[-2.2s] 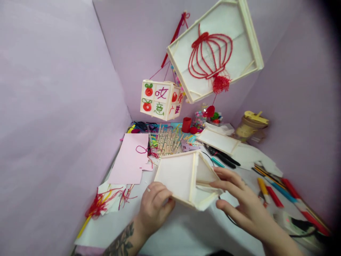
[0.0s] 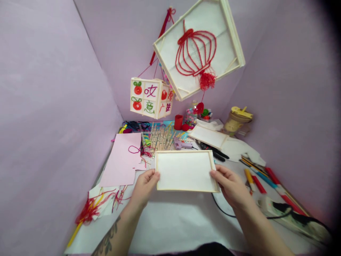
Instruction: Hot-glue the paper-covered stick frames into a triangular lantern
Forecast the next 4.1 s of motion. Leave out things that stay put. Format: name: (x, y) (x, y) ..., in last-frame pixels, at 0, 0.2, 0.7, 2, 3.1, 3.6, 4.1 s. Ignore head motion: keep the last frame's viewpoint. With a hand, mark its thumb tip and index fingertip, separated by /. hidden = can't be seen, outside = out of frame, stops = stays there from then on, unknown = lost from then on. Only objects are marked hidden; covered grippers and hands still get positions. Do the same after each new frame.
left hand: (161, 172)/(163, 177) (157, 175)/(161, 167) (139, 181)/(157, 180) (166, 178)/(166, 180) (166, 174)/(164, 169) (174, 189)/(168, 190) (186, 205)/(181, 198)
right hand: (210, 171)/(207, 171) (219, 170)/(209, 166) (221, 175)/(208, 175) (216, 186)/(202, 184) (191, 188)/(195, 162) (197, 155)/(196, 148) (187, 148)/(190, 156)

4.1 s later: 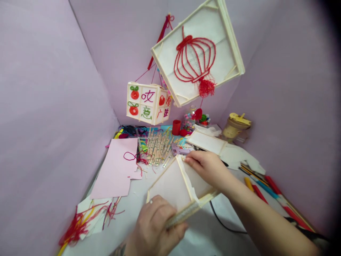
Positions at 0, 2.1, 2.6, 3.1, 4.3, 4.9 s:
triangular paper-and-stick lantern: (180, 189) (157, 179) (158, 179) (162, 186) (164, 205) (165, 195)
red-handled thread snips: hidden (247, 207) (265, 162) (209, 154) (185, 171) (183, 164)
left hand: (185, 226)/(180, 219) (140, 174)/(146, 169) (139, 174)/(146, 171) (143, 176)/(153, 172) (137, 179)/(146, 169) (138, 179)/(148, 173)
right hand: (186, 157)/(189, 166) (249, 211)/(247, 215) (261, 177)/(264, 175) (212, 163)/(203, 160) (190, 179)/(181, 166) (189, 171)/(180, 161)

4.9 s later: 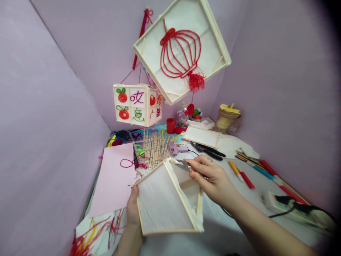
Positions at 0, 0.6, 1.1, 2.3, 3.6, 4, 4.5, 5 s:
red-handled thread snips: (186, 167) (186, 165) (191, 164) (187, 162) (188, 161) (187, 161) (186, 159) (190, 163)
left hand: (139, 187)/(149, 179) (140, 185)/(150, 177) (139, 185)/(148, 177) (143, 186)/(154, 177) stops
right hand: (191, 171)/(180, 162) (190, 169)/(181, 160) (194, 168)/(187, 160) (190, 166)/(181, 158) (190, 165)/(180, 157) (188, 165)/(179, 161) (191, 160)/(182, 159) (188, 166)/(179, 155)

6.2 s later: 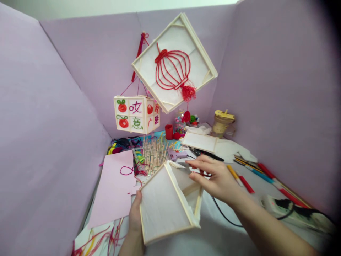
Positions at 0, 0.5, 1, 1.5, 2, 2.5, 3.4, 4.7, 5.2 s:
right hand: (192, 171)/(185, 163) (187, 170)/(180, 163) (188, 168)/(182, 164) (190, 170)/(184, 163) (187, 169)/(180, 163) (189, 166)/(183, 160) (189, 167)/(184, 164) (185, 172)/(188, 170) (183, 169)/(189, 172)

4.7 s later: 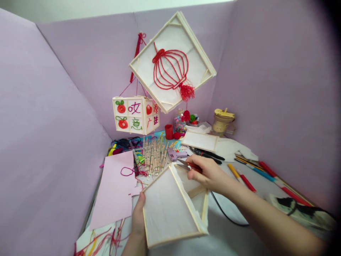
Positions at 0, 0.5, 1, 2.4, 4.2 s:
triangular paper-and-stick lantern: (175, 206) (175, 205) (174, 204) (172, 206) (163, 184)
red-handled thread snips: (189, 166) (187, 166) (189, 163) (247, 160) (245, 175)
left hand: (144, 194)/(157, 189) (145, 195)/(158, 190) (143, 194)/(157, 191) (157, 209)/(162, 193) (140, 180)/(146, 179)
right hand: (185, 173)/(188, 170) (183, 169)/(189, 172) (186, 168)/(190, 169) (249, 165)/(247, 161) (205, 184)/(199, 179)

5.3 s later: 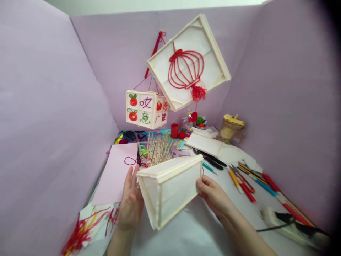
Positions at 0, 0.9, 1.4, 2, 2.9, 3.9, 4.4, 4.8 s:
triangular paper-and-stick lantern: (170, 189) (177, 174) (192, 190) (177, 171) (179, 159) (178, 172) (178, 173) (187, 155)
left hand: (133, 191)/(134, 169) (158, 194)/(158, 182) (152, 184)/(163, 169) (161, 162)/(163, 167) (165, 173)/(165, 168) (166, 177)/(171, 177) (143, 165)/(140, 172) (151, 156)/(153, 153)
right hand: (196, 179)/(192, 181) (190, 194)/(189, 181) (212, 165)/(202, 159) (190, 161)/(188, 165) (192, 169)/(190, 164) (196, 177)/(193, 178) (177, 156)/(178, 153) (193, 137)/(192, 136)

